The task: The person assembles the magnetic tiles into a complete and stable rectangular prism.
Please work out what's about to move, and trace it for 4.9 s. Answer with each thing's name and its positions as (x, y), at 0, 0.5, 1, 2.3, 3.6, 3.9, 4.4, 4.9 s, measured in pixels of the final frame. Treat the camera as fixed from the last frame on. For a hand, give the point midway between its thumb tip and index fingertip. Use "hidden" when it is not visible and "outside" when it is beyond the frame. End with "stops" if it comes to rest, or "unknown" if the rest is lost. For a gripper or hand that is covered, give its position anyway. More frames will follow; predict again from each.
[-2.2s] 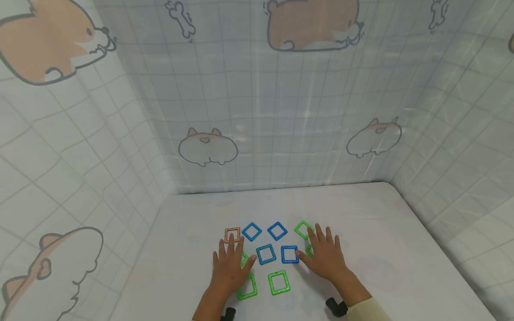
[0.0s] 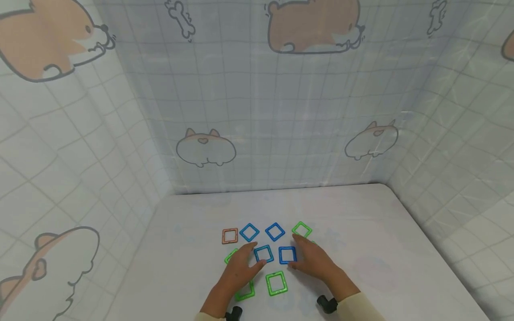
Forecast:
right hand: (284, 252) (283, 255) (283, 256) (281, 257) (278, 258) stops

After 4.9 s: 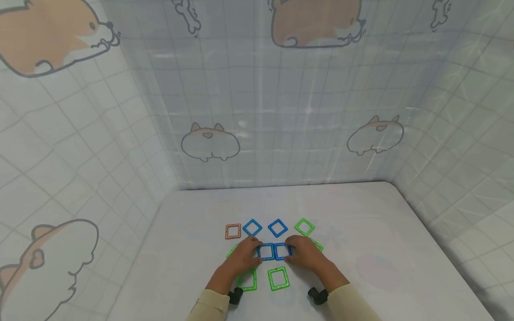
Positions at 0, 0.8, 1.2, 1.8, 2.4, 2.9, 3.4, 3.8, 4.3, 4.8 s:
green square magnetic tile: (233, 252) (233, 252) (233, 252) (242, 255) (243, 255) (242, 254) (244, 251) (246, 248) (250, 246) (255, 244)
left hand: (256, 254) (240, 250) (236, 256) (236, 258) (236, 261) (236, 259) (239, 256) (240, 251) (244, 248) (249, 246)

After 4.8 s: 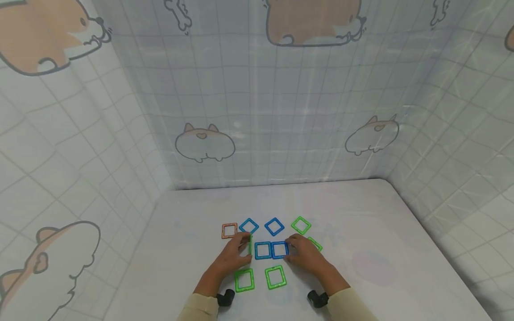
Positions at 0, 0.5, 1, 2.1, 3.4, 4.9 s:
right hand: (278, 252) (278, 252) (278, 252) (277, 253) (299, 248) (312, 243)

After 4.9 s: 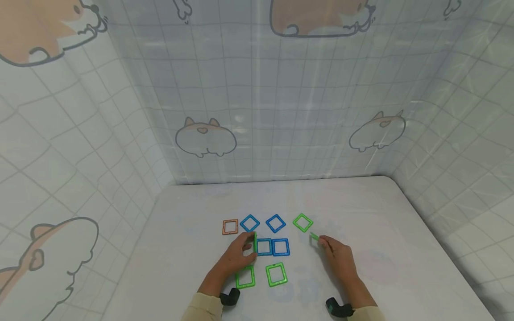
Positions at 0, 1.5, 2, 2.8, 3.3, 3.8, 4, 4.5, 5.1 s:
green square magnetic tile: (316, 241) (304, 235) (288, 230) (273, 234) (268, 235) (264, 236) stops
right hand: (314, 241) (304, 238) (286, 233) (271, 236) (266, 236) (262, 236) (262, 237) (261, 238) (269, 235)

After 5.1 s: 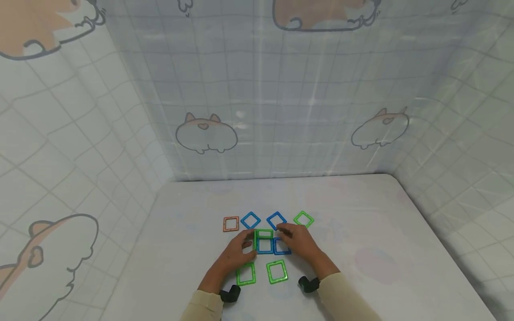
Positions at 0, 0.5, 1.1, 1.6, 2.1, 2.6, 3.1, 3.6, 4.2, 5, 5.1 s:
green square magnetic tile: (303, 219) (303, 219) (303, 219) (303, 219) (303, 219) (305, 219) (307, 219) (307, 220) (302, 225) (288, 233) (288, 234)
left hand: (250, 243) (250, 243) (250, 243) (250, 243) (251, 242) (251, 241) (253, 239) (257, 233) (261, 233) stops
right hand: (270, 232) (282, 227) (290, 225) (300, 224) (301, 225) (302, 224) (306, 224) (306, 226) (301, 228) (286, 236) (286, 236)

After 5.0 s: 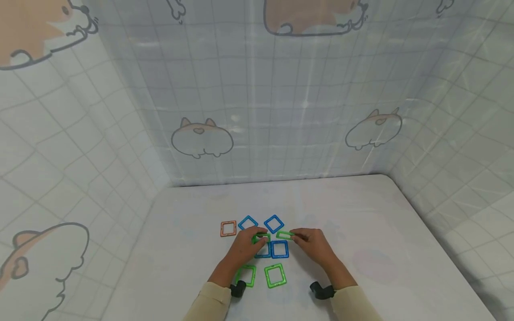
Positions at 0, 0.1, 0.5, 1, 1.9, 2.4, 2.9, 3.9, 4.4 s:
right hand: (283, 238) (283, 239) (281, 241) (277, 242) (277, 240) (277, 240) (278, 240) (274, 224) (267, 227)

